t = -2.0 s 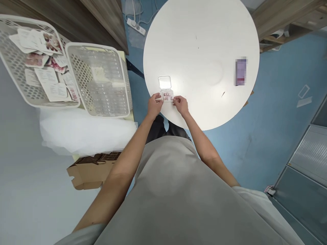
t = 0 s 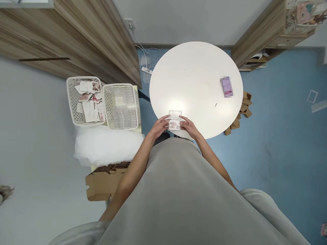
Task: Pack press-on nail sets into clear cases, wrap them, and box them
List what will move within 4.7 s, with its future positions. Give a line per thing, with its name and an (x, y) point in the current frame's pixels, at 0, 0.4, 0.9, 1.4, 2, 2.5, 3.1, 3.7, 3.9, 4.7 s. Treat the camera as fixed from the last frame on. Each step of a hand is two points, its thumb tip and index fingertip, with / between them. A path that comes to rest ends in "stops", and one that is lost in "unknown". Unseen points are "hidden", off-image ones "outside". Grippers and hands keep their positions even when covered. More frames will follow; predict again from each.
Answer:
clear plastic hinged case: (175, 120) (175, 123) (174, 122) (171, 118) (165, 105) stops
pink press-on nail set: (174, 125) (174, 125) (174, 122) (171, 119) (165, 106) (166, 104) stops
left hand: (170, 121)/(170, 116) (171, 122)/(168, 115) (171, 125)/(167, 116) (169, 122)/(164, 114) (154, 122)/(152, 120) (159, 134)/(156, 132) (142, 148)/(139, 149) (120, 147)/(122, 148) (122, 147)/(123, 148) (124, 153)/(119, 153)
right hand: (180, 124)/(178, 117) (179, 126)/(179, 117) (177, 125)/(180, 114) (173, 121)/(177, 113) (167, 108)/(170, 105) (172, 110)/(173, 106) (175, 128)/(174, 126) (170, 133)/(171, 132) (166, 136)/(168, 135) (130, 145)/(139, 144)

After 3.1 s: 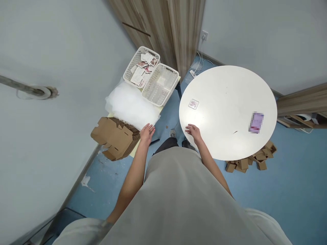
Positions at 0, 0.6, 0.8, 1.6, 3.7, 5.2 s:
white foam wrapping sheet: (132, 106) (132, 106) (132, 106) (131, 105) (186, 113) (212, 110)
left hand: (152, 124)/(149, 124) (137, 114)/(138, 115) (138, 114)/(138, 116) (138, 118)/(135, 116) (165, 83)/(175, 88) (202, 109)/(199, 98)
right hand: (188, 126)/(188, 125) (182, 127)/(183, 127) (177, 127)/(179, 128) (147, 114)/(153, 119) (218, 139)/(215, 140) (209, 134)/(206, 137)

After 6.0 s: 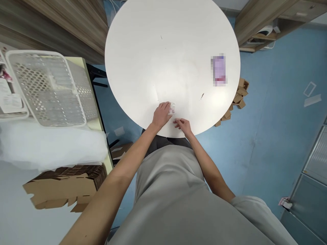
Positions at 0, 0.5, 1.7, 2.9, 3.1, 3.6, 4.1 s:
clear plastic hinged case: (170, 108) (171, 109) (168, 115) (167, 118) (167, 118) hidden hidden
left hand: (171, 115)/(172, 103) (172, 115)/(173, 103) (163, 112)/(164, 113) (162, 114)/(163, 114) (160, 114)/(161, 114) (162, 114)/(161, 115) (161, 115)/(162, 118)
right hand: (175, 117)/(175, 122) (188, 111)/(189, 118) (171, 114)/(172, 111) (169, 114)/(173, 115) (173, 113)/(175, 112) (170, 119)/(165, 114) (176, 119)/(166, 113)

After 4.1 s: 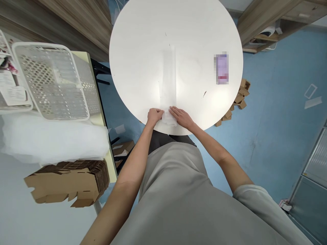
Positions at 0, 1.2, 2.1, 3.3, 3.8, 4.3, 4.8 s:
white foam wrapping sheet: (169, 86) (163, 87) (161, 80) (164, 90) (164, 89) (166, 98) (166, 102)
left hand: (163, 112)/(164, 115) (163, 119)/(167, 109) (166, 104)/(166, 95) (165, 108)/(163, 110) (166, 104)/(168, 96) (166, 117)/(168, 105) (167, 112)/(165, 111)
right hand: (178, 116)/(168, 110) (175, 114)/(171, 109) (169, 103)/(165, 100) (170, 106)/(172, 104) (172, 102)/(166, 99) (169, 116)/(168, 106) (168, 112)/(170, 109)

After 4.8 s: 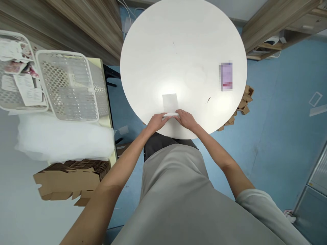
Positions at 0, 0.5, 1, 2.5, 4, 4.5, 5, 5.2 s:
white foam wrapping sheet: (171, 106) (172, 106) (173, 107) (168, 98) (142, 72) stops
left hand: (171, 116)/(169, 115) (171, 108)/(168, 102) (170, 118)/(174, 107) (167, 102)/(164, 100) (138, 127)/(139, 125) (101, 174)/(99, 171) (100, 182)/(98, 177) (101, 181)/(99, 176)
right hand: (173, 116)/(175, 113) (175, 107)/(174, 104) (175, 117)/(172, 107) (173, 101)/(176, 103) (150, 107)/(149, 109) (134, 132)/(136, 134) (116, 173)/(121, 171) (117, 174)/(122, 174)

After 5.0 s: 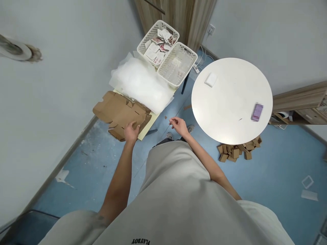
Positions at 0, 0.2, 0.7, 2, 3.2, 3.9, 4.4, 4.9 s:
brown cardboard mailer box: (121, 115) (120, 114) (119, 114) (232, 101) (222, 107) (220, 109) stops
left hand: (139, 125)/(137, 122) (139, 125)/(137, 122) (136, 126)/(139, 122) (217, 115)/(227, 115) (205, 117)/(207, 111) (205, 112)/(208, 108) (209, 113)/(213, 106) (209, 112)/(208, 112)
right hand: (169, 119)/(169, 122) (168, 122)/(167, 125) (168, 127)/(168, 130) (242, 117)/(235, 118) (224, 108)/(225, 106) (215, 123)/(222, 111) (215, 123)/(222, 111) (213, 125)/(221, 111)

